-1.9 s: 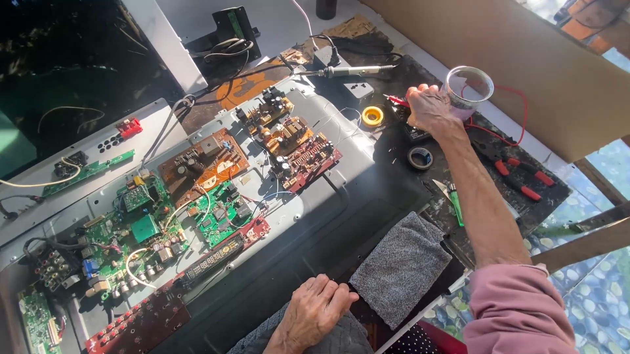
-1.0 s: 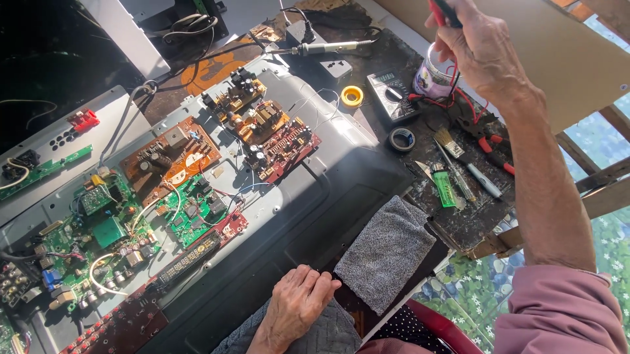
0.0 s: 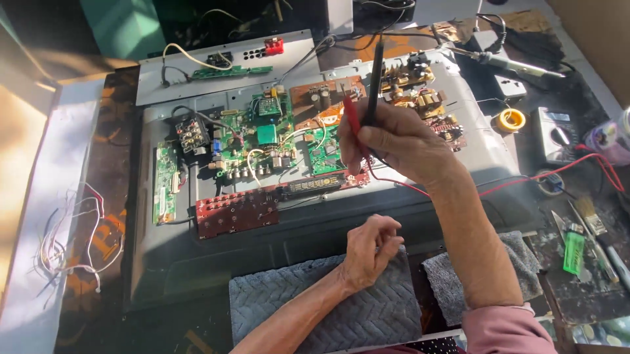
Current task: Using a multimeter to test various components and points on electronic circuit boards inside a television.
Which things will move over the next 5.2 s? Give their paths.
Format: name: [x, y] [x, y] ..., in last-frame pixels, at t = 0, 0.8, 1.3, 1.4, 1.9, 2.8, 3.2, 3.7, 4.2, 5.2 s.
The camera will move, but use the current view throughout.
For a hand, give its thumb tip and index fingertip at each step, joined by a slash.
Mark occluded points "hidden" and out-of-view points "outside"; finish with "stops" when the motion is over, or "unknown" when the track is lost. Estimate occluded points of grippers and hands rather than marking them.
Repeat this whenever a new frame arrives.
red multimeter probe: [352, 118] [298, 158] [276, 173] [273, 170] [472, 47] [442, 122] [439, 116] [444, 117] [443, 116] [426, 113]
black multimeter probe: [375, 84] [290, 171] [266, 177] [263, 182] [295, 181] [362, 180] [363, 181] [362, 184] [362, 184] [368, 135]
left hand: [397, 234]/[398, 227] [355, 214]/[348, 191] [321, 212]/[329, 197] [322, 205]/[332, 193] [333, 197]/[339, 175] [347, 200]/[345, 190] [349, 199]/[347, 190] [348, 197]/[344, 189] [346, 197]/[343, 190] [354, 143]/[351, 142]
right hand: [361, 135]/[345, 136] [311, 179]/[296, 163] [337, 188]/[321, 161] [324, 186]/[310, 160] [463, 72]/[459, 48] [456, 123]/[454, 121] [455, 119]/[453, 115] [458, 118]/[455, 113] [461, 115]/[456, 110] [442, 115]/[437, 109]

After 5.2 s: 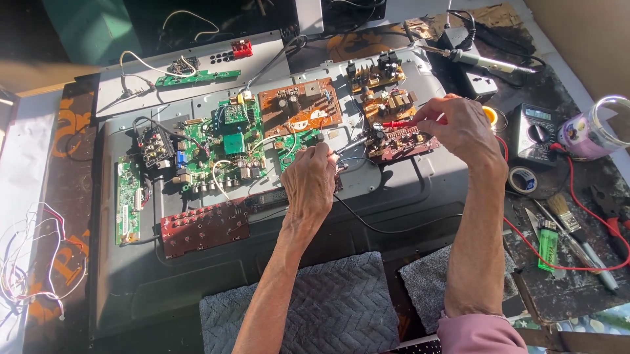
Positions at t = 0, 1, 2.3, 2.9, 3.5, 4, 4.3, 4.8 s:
red multimeter probe: [402, 124] [402, 123] [403, 94] [401, 95] [414, 96] [400, 106] [380, 123] [384, 127]
black multimeter probe: [345, 148] [342, 144] [365, 136] [370, 142] [378, 140] [378, 145] [369, 150] [368, 155]
left hand: [331, 156]/[328, 156] [323, 152]/[321, 157] [341, 151]/[345, 156] [344, 155]/[348, 157] [352, 157]/[356, 157] [375, 163]/[376, 154] [367, 162]/[369, 154] [367, 164]/[369, 158]
right hand: [417, 126]/[412, 120] [419, 126]/[413, 119] [391, 122]/[395, 110] [414, 108]/[409, 105] [402, 123]/[398, 111] [385, 134]/[382, 122] [365, 150]/[361, 136] [366, 154]/[361, 139]

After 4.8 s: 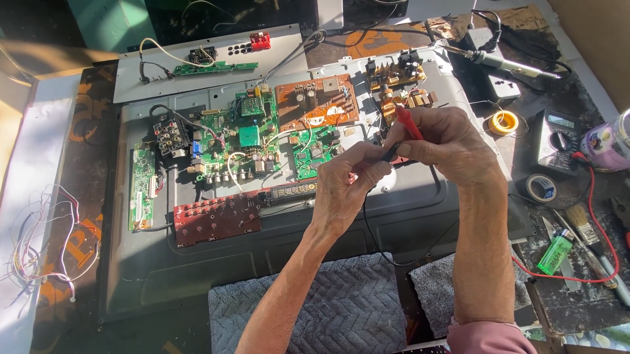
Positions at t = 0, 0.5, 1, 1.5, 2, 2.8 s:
red multimeter probe: [408, 124] [416, 122] [413, 120] [434, 94] [447, 131] [444, 122]
black multimeter probe: [391, 152] [397, 155] [392, 154] [405, 141] [395, 155] [399, 148]
left hand: [390, 161]/[391, 155] [394, 164]/[397, 158] [389, 165]/[392, 159] [392, 175]/[397, 155] [378, 177]/[385, 165] [381, 167]/[384, 160]
right hand: [389, 151]/[384, 135] [397, 150]/[391, 141] [395, 147]/[389, 141] [421, 112]/[411, 115] [465, 134]/[454, 133] [453, 126]/[451, 123]

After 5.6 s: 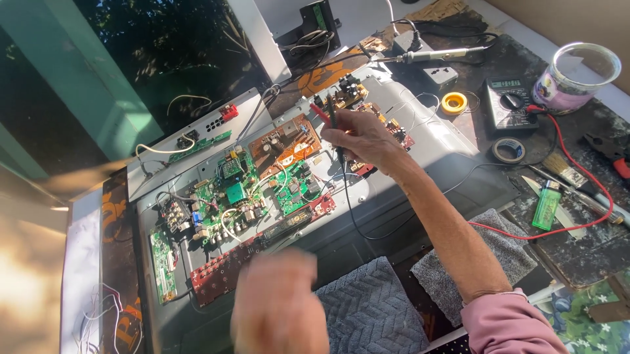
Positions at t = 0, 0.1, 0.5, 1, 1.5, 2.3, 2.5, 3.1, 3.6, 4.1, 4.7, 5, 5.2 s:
red multimeter probe: [321, 114] [325, 109] [315, 127] [390, 128] [386, 137] [408, 130] [403, 129] [390, 128] [384, 131] [383, 132] [385, 130] stops
black multimeter probe: [333, 120] [338, 111] [329, 133] [361, 160] [358, 167] stops
left hand: [303, 281]/[302, 296] [314, 199]/[312, 191] [339, 175]/[341, 170] [342, 187]/[344, 184] [344, 187]/[343, 186] [346, 186]/[342, 183] [340, 187]/[342, 184] stops
right hand: [325, 132]/[325, 137] [326, 130]/[329, 135] [322, 147]/[322, 148] [399, 131]/[398, 126] [393, 138]/[393, 133] [416, 131]/[415, 128] [410, 126]/[407, 123] [405, 126]/[395, 124] [396, 127]/[384, 126] [393, 131]/[381, 131] [396, 129]/[384, 128] stops

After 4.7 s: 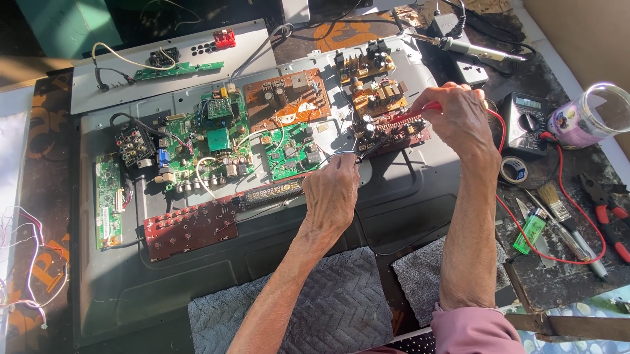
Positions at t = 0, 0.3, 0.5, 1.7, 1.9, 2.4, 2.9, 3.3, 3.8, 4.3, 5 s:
red multimeter probe: [411, 114] [416, 113] [415, 113] [418, 112] [417, 111] [417, 113] [429, 110] [437, 109] [440, 113] [440, 110] [424, 121]
right hand: [424, 116]/[411, 111] [429, 114]/[416, 110] [430, 114]/[417, 109] [430, 114]/[421, 108] [430, 111]/[421, 106] [431, 114]/[421, 110] [446, 108]/[433, 106] [452, 106]/[437, 105] [460, 111]/[443, 108] [458, 109]/[443, 104] [431, 123]/[417, 119]

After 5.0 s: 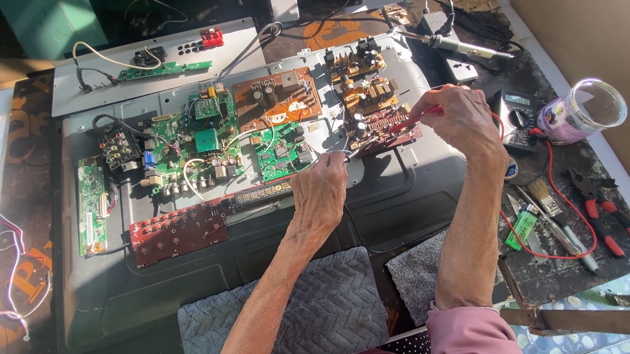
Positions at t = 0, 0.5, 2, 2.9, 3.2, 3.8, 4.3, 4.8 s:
red multimeter probe: [415, 119] [414, 120] [424, 112] [403, 116] [395, 119] [373, 115] [383, 98] [389, 97]
black multimeter probe: [361, 148] [360, 148] [362, 149] [359, 150] [349, 151] [330, 138] [331, 136] [332, 130]
left hand: [338, 167]/[340, 164] [336, 165]/[337, 163] [341, 165]/[339, 164] [334, 167]/[336, 164] [326, 166]/[328, 162] [311, 157]/[312, 155] [312, 155]/[311, 154] [310, 153]/[312, 149]
right hand: [423, 121]/[409, 117] [428, 119]/[414, 115] [445, 113]/[427, 110] [416, 114]/[402, 110] [411, 116]/[398, 111] [389, 119]/[377, 112] [400, 103]/[388, 94] [408, 103]/[396, 91]

